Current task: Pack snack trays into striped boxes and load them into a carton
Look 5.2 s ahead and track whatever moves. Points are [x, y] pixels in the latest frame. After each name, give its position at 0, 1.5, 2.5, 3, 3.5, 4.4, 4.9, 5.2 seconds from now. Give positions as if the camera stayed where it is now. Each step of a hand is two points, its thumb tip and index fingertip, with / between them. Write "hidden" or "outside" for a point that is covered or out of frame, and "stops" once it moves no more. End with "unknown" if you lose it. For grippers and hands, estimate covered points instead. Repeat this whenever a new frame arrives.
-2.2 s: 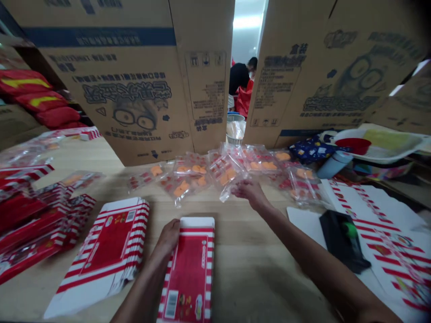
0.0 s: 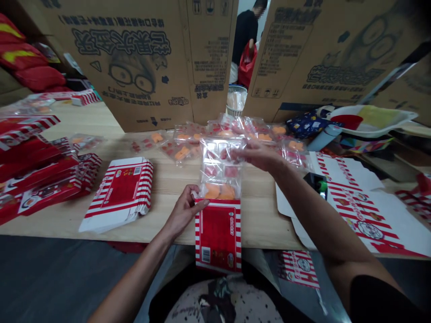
red and white striped box: [218, 233] [206, 192] [211, 188] [212, 187] [213, 183] [214, 186] [217, 188] [217, 190]
clear plastic snack tray: [221, 169] [194, 177] [210, 181] [212, 179] [213, 175] [214, 178] hidden hidden
left hand: [209, 203]/[198, 194] [187, 181]/[180, 171] [198, 176]/[194, 173] [201, 178]/[200, 174] [194, 174]/[185, 180] [198, 177]/[195, 167] [207, 183]/[199, 178] [206, 179]/[201, 173]
right hand: [233, 157]/[227, 155] [218, 184]/[201, 178] [231, 188]/[225, 186] [238, 185]/[227, 180] [241, 185]/[237, 168] [237, 177]/[234, 163] [236, 189]/[226, 178] [235, 181]/[223, 176]

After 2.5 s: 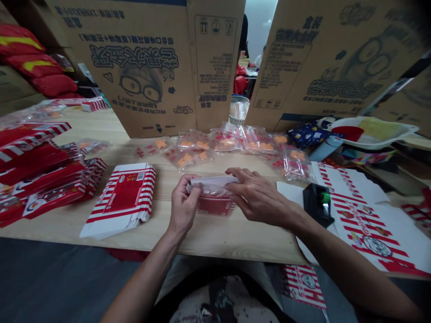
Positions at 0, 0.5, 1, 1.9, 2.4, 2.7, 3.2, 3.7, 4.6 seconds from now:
red and white striped box: [214, 197] [214, 196] [215, 193] [216, 197] [219, 199] [218, 200] [219, 201] [228, 194] [244, 203]
left hand: [202, 185]/[198, 181] [204, 187]/[203, 183] [198, 183]/[189, 188] [202, 186]/[199, 176] [210, 192]/[203, 186] [210, 188]/[204, 181] [205, 194]/[209, 194] [237, 193]/[248, 183] [257, 197]/[259, 192]
right hand: [234, 197]/[228, 195] [241, 195]/[230, 189] [243, 195]/[240, 178] [240, 187]/[237, 173] [239, 199]/[230, 188] [238, 191]/[226, 186] [245, 201]/[231, 196] [289, 194]/[285, 180] [328, 224]/[335, 235]

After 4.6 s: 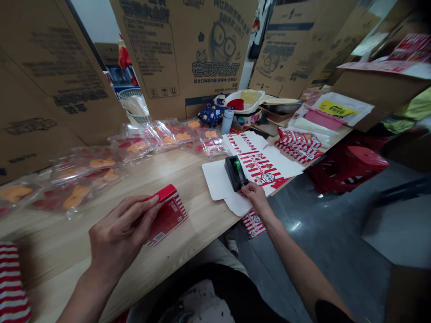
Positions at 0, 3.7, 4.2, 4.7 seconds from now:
red and white striped box: [8, 283] [8, 283] outside outside
left hand: [157, 210]/[158, 203] outside outside outside

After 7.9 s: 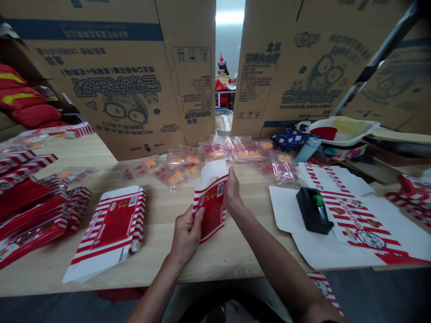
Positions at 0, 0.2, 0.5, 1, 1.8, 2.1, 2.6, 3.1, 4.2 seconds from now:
red and white striped box: [210, 203] [215, 191] [210, 201] [215, 219] [225, 248] [227, 251] [229, 251] [229, 250] [227, 261]
left hand: [205, 210]/[210, 211] [206, 213]/[200, 210] [197, 213]/[201, 220] [198, 196]/[192, 184] [211, 207]/[213, 203] [215, 213]/[216, 209] [222, 210]/[223, 202] [222, 216]/[227, 207] [217, 228]/[225, 221]
right hand: [231, 163]/[218, 174] [233, 160]/[224, 170] [228, 167]/[226, 171] [225, 184]/[226, 185] [234, 207]/[231, 207] [237, 212]/[229, 211] [235, 208]/[230, 209] [236, 212]/[235, 214] [236, 225]/[236, 225]

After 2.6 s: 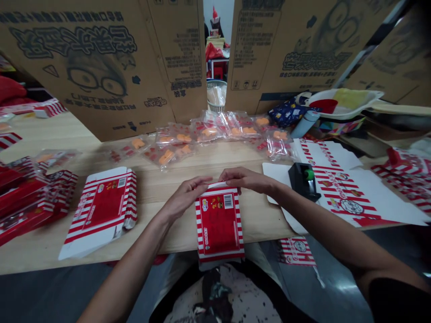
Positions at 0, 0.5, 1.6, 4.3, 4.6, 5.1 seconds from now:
red and white striped box: [219, 224] [219, 224] [218, 233] [221, 192] [222, 193] [218, 195]
left hand: [212, 187]/[214, 180] [212, 192]/[217, 184] [207, 205]/[216, 197] [210, 188]/[217, 179] [213, 196]/[216, 192] [213, 204]/[207, 195]
right hand: [226, 184]/[221, 186] [226, 188]/[226, 190] [227, 200]/[227, 201] [308, 192]/[315, 199] [307, 197]/[308, 201] [221, 197]/[218, 171]

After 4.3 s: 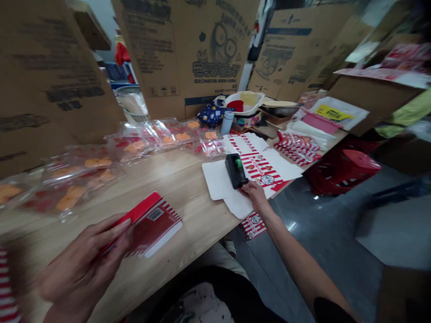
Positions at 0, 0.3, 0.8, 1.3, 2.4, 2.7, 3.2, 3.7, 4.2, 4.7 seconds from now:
red and white striped box: [145, 229] [141, 232] [131, 242] [124, 243] [88, 276] [83, 281] [145, 273] [148, 289] [146, 293] [146, 301]
clear plastic snack tray: [75, 192] [75, 192] [75, 192] [75, 192] [86, 186] [116, 180] [178, 175] [120, 181] [114, 189] [135, 196]
left hand: [130, 230]/[132, 218] [130, 241]/[131, 237] [128, 256]/[106, 254] [124, 249]/[124, 238] unknown
right hand: [239, 185]/[245, 189] [236, 192]/[237, 195] [132, 244]/[133, 207] [135, 243]/[137, 197] [68, 216]/[58, 206] [139, 196]/[123, 187] [177, 190]/[165, 178] [147, 176]/[148, 172] [140, 188]/[144, 182] [149, 188]/[144, 181]

